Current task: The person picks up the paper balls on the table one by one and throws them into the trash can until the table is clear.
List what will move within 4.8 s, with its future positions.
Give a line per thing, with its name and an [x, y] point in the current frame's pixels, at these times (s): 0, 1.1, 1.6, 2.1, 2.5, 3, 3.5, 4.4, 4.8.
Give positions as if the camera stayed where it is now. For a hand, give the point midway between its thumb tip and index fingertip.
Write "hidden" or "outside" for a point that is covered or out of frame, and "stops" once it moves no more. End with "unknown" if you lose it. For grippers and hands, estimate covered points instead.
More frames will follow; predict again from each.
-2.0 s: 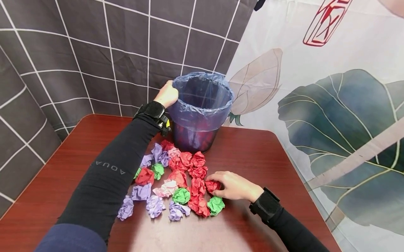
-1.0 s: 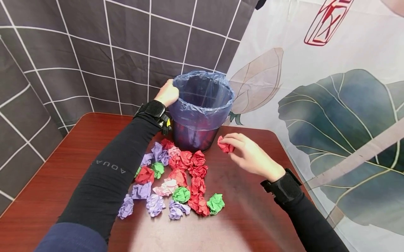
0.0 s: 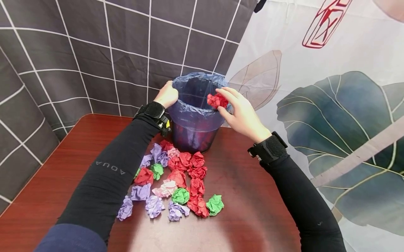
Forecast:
green crumpled paper ball: [215, 205] [215, 205] [215, 205] [217, 201] [221, 189] [227, 149] [233, 106] hidden hidden
right hand: [220, 98] [223, 175] [214, 206] [215, 204] [220, 191] [228, 149] [233, 104] [229, 117] [212, 167]

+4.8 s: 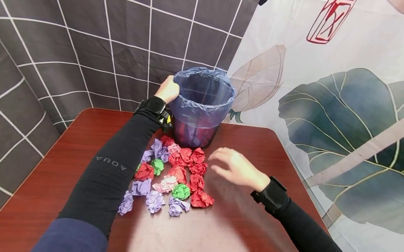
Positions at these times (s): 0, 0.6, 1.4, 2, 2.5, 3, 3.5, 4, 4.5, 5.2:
red crumpled paper ball: [201, 200] [201, 200] [208, 200] [216, 178] [222, 132] [223, 96] hidden hidden hidden hidden
right hand: [213, 164] [203, 204] [208, 202] [217, 179] [224, 134] [224, 93] [227, 99] [218, 142] [199, 185] [201, 189]

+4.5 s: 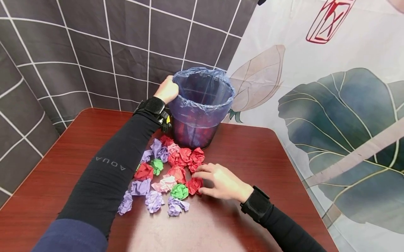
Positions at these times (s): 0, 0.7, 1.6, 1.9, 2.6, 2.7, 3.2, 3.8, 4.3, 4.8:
red crumpled paper ball: [194, 185] [199, 189] [206, 162] [212, 138] [218, 95] [217, 95] hidden hidden hidden hidden
red crumpled paper ball: [196, 167] [196, 167] [196, 167] [196, 167] [196, 167] [196, 167] [196, 167] [196, 167] [196, 167] [200, 176]
right hand: [198, 185] [200, 189] [209, 163] [216, 137] [221, 94] [220, 92] [226, 98] [210, 154] [202, 178] [205, 178]

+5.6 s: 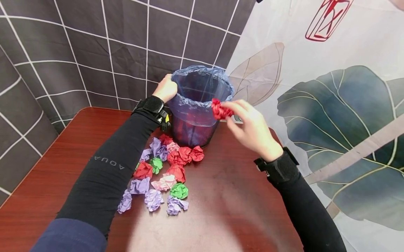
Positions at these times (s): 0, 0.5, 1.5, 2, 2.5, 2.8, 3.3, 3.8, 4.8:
red crumpled paper ball: [221, 110] [220, 94] hidden hidden hidden hidden hidden hidden hidden
red crumpled paper ball: [196, 154] [196, 154] [196, 154] [196, 154] [199, 159] [203, 165] [208, 146] [227, 107] hidden
right hand: [227, 111] [228, 89] [209, 151] [198, 158] [199, 162] [203, 166] [210, 145] [230, 107] [230, 105]

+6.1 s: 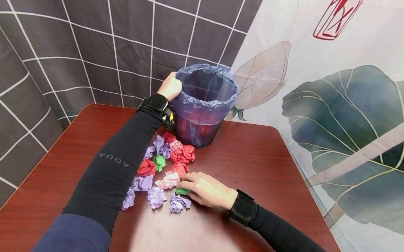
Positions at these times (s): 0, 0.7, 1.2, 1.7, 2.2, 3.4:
green crumpled paper ball: [182, 190] [193, 165] [202, 118] [206, 93] [196, 109] [196, 109]
right hand: [184, 192] [195, 166] [206, 119] [209, 91] [207, 87] [234, 88]

